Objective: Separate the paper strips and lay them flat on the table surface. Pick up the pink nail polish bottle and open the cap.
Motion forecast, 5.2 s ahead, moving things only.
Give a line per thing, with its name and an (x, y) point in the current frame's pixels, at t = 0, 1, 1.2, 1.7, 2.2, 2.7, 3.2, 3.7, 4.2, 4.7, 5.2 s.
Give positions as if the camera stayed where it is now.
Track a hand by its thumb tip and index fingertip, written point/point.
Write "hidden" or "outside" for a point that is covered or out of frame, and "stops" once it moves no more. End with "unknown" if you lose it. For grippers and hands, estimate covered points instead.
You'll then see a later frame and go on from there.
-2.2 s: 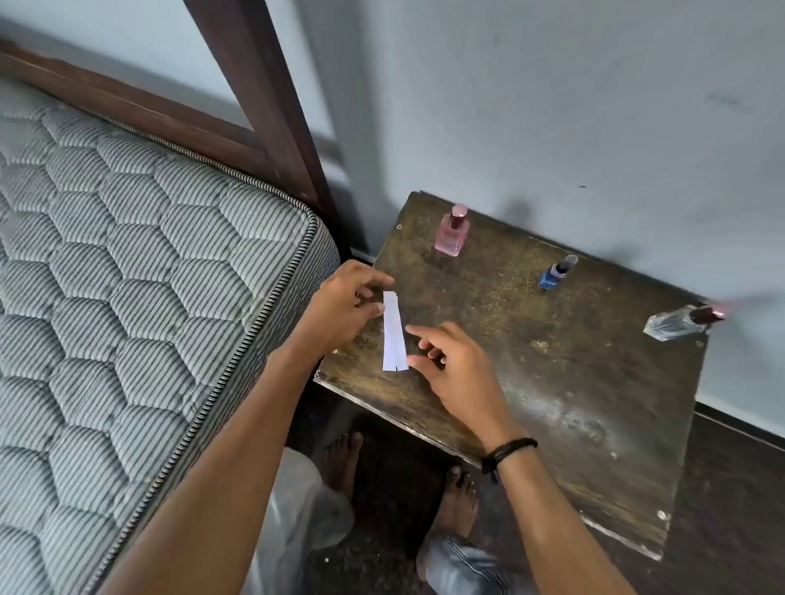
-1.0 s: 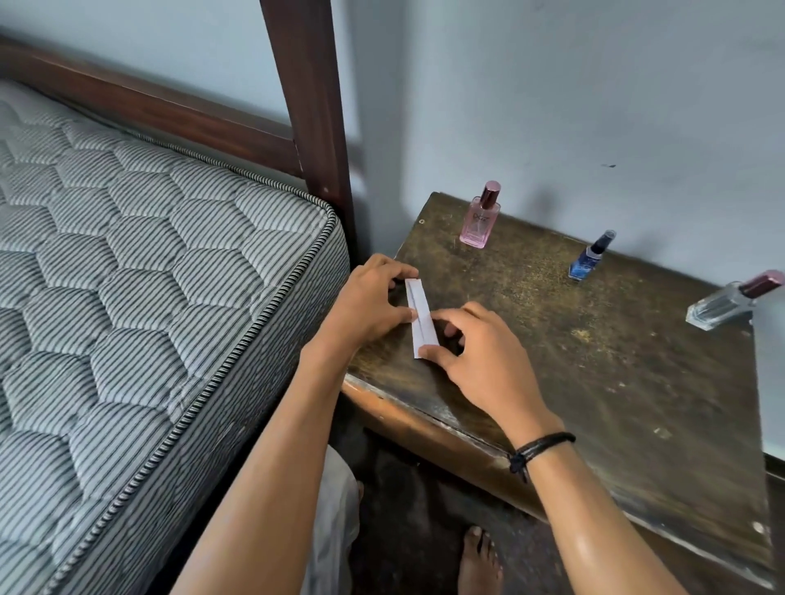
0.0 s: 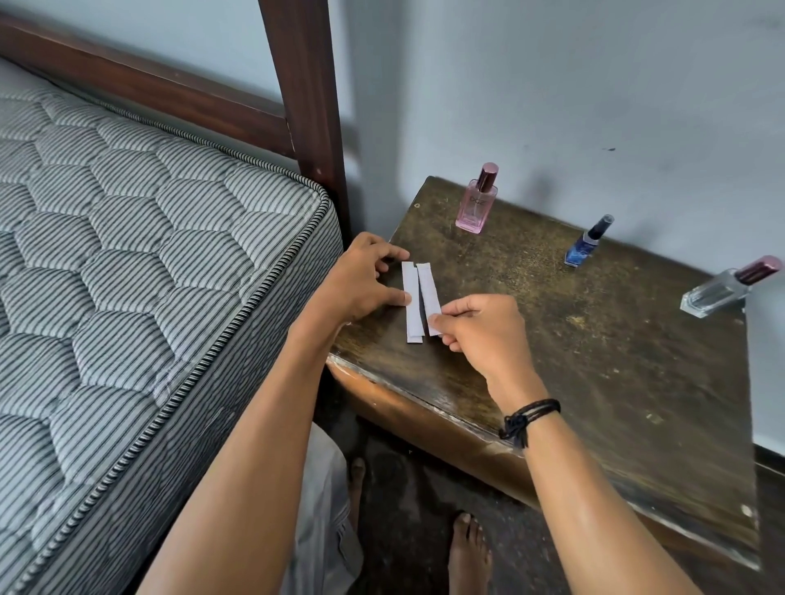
white paper strip: (429, 299) (427, 307) (454, 341) stops
white paper strip: (412, 303) (408, 307) (407, 311) (424, 307) (476, 339) (480, 338) (477, 339) (482, 342) (496, 350) stops
pink glass bottle: (476, 206) (476, 206) (476, 206) (476, 206) (476, 206) (476, 206) (476, 206) (476, 206) (476, 206) (478, 201) (475, 286)
metallic pink bottle cap: (487, 177) (487, 177) (487, 177) (487, 177) (487, 177) (487, 177) (487, 177) (487, 177) (487, 177) (491, 177) (481, 249)
left hand: (409, 298)/(406, 255) (413, 295)/(412, 266) (410, 289)/(408, 270) (434, 267)/(434, 254) (478, 290)/(480, 278) (485, 295)/(492, 288) (475, 293)/(483, 290) (470, 278)/(473, 272) (500, 227)/(460, 189) (495, 215)/(479, 203) (496, 298)/(474, 290)
right hand: (431, 318)/(435, 318) (434, 310)/(446, 315) (437, 306)/(448, 310) (428, 301)/(431, 293) (466, 332)/(488, 323) (477, 339)/(472, 339) (469, 358)/(468, 334) (469, 354)/(473, 327) (486, 322)/(492, 317) (488, 322)/(495, 319) (528, 296)/(518, 294)

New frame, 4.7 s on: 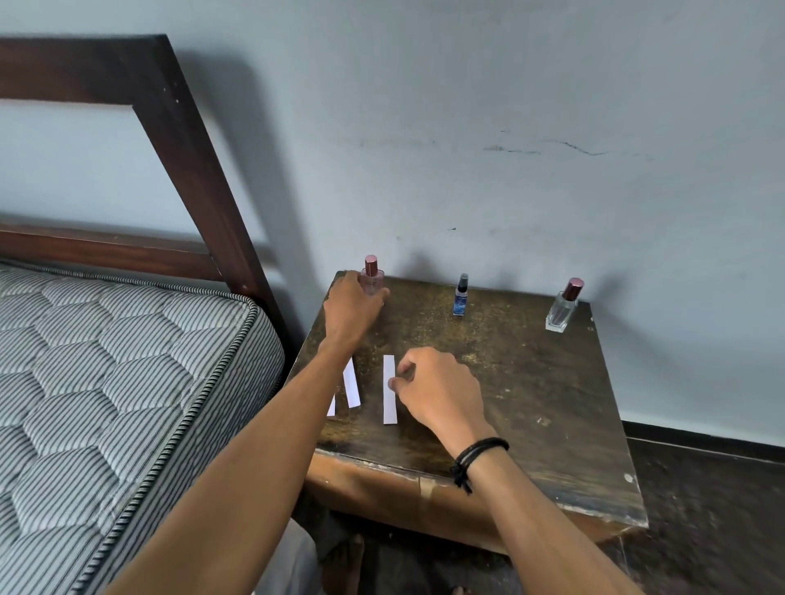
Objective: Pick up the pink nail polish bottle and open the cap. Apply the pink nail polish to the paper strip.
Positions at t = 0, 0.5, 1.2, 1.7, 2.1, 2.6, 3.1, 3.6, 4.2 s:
pink glass bottle: (372, 283) (375, 349) (403, 364) (405, 375) (401, 380) (415, 377) (453, 342) (465, 341) (447, 347)
metallic pink bottle cap: (372, 265) (362, 320) (392, 327) (385, 338) (377, 344) (350, 323) (424, 377) (451, 389) (463, 395)
left hand: (385, 291)/(371, 285) (388, 354)/(373, 352) (390, 373)/(402, 358) (373, 333)/(381, 335) (376, 337)/(381, 341) (348, 319)/(351, 319) (430, 385)/(427, 369) (458, 394)/(452, 380) (397, 383)/(399, 347)
right hand: (391, 375)/(399, 372) (411, 347)/(402, 347) (407, 351)/(403, 344) (406, 360)/(401, 362) (400, 362)/(393, 366) (413, 364)/(401, 361) (455, 327)/(453, 326) (467, 324)/(466, 323) (449, 329)/(448, 301)

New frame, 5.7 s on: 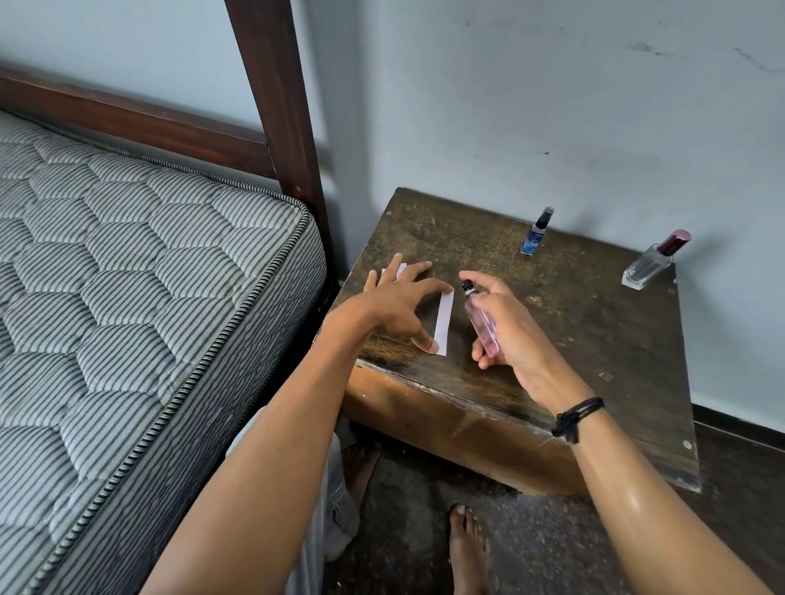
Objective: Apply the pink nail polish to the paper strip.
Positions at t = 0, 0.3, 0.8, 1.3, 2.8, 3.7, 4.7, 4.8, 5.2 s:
pink glass bottle: (483, 323) (468, 323) (478, 316) (474, 322) (475, 322) (480, 331) (462, 334) stops
left hand: (435, 350)/(450, 288) (435, 350)/(449, 285) (439, 299)/(441, 258) (450, 297)/(448, 285) (451, 289)/(451, 280) (430, 364)/(448, 306) (431, 363)/(446, 299) stops
right hand: (476, 298)/(457, 274) (458, 319)/(445, 296) (462, 312)/(452, 295) (464, 317)/(451, 306) (469, 317)/(456, 303) (472, 300)/(455, 289) (447, 337)/(444, 311) stops

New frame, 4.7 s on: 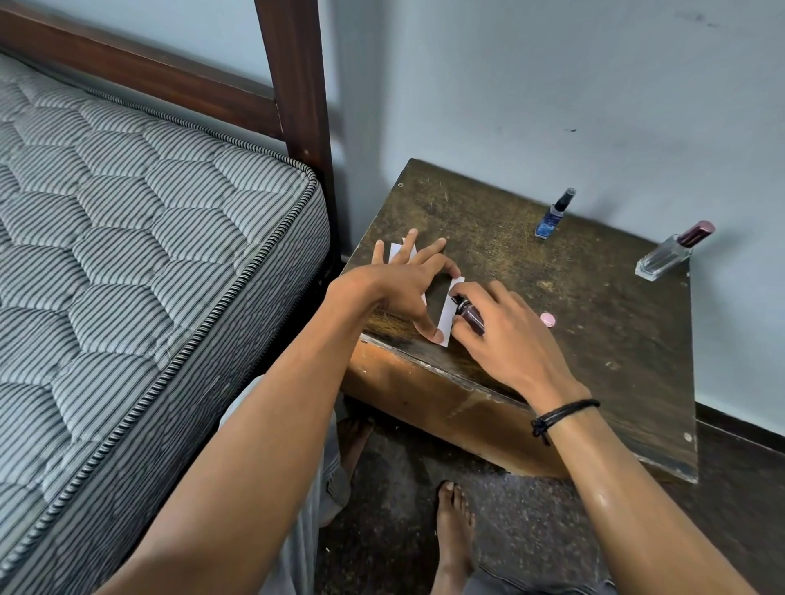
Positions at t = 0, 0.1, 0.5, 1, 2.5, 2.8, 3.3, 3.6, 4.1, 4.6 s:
right hand: (456, 317)/(454, 291) (455, 319)/(453, 292) (452, 321)/(454, 295) (451, 320)/(453, 297) (454, 319)/(455, 289) (455, 319)/(454, 294) (454, 317)/(454, 291) (452, 319)/(452, 293) (454, 326)/(449, 299) (447, 329)/(450, 309)

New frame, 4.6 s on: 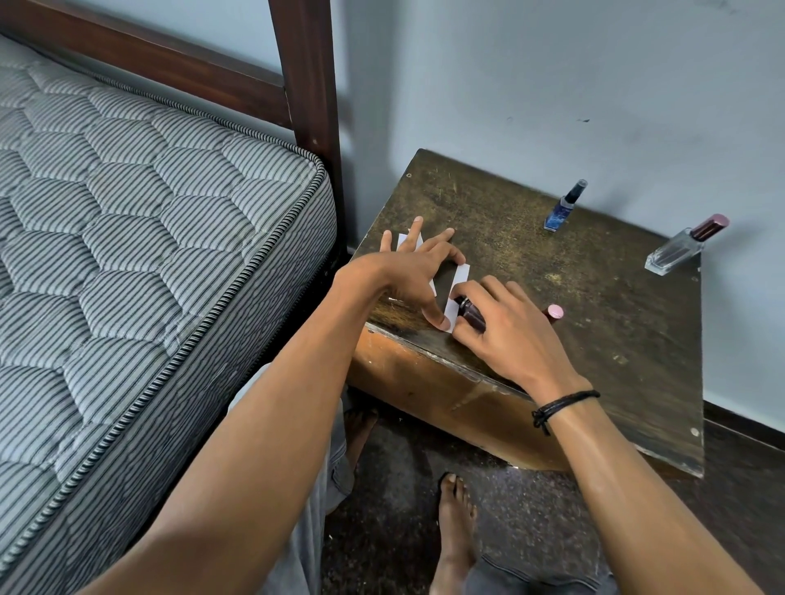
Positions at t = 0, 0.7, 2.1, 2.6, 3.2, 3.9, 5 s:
pink glass bottle: (472, 314) (515, 294) (476, 308) (476, 307) (473, 306) (534, 281) (519, 301)
right hand: (454, 320)/(457, 300) (507, 258)/(484, 244) (453, 316)/(453, 291) (449, 314)/(452, 292) (451, 314)/(452, 290) (546, 252)/(546, 215) (534, 269)/(502, 269)

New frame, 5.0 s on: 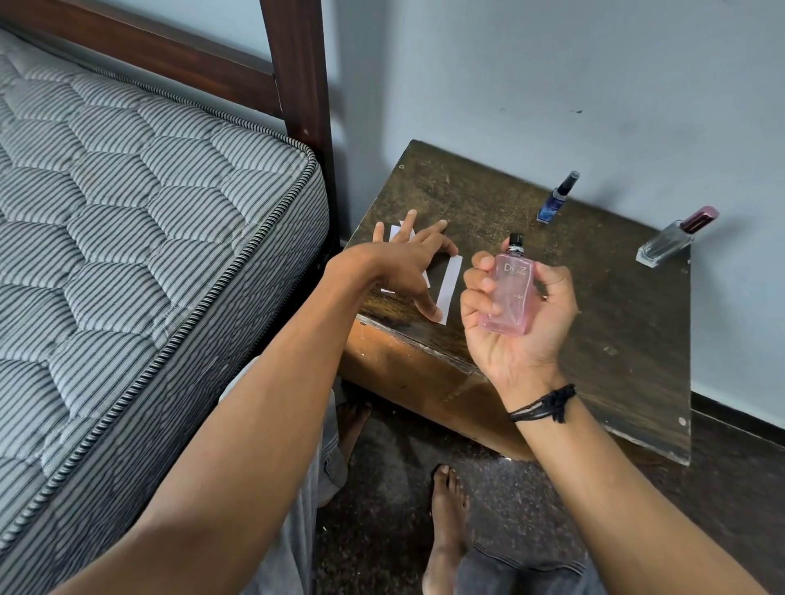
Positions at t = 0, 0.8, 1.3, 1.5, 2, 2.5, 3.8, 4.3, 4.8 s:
pink glass bottle: (510, 292) (522, 284) (512, 272) (490, 282) (490, 258) (502, 269) (487, 293) (468, 293) (463, 297)
right hand: (526, 260)/(494, 259) (548, 239)/(522, 214) (513, 245)/(523, 214) (484, 275)/(504, 228) (484, 279)/(509, 232) (488, 250)/(506, 209) (476, 261)/(459, 244) (453, 299)/(448, 265) (449, 299)/(451, 273)

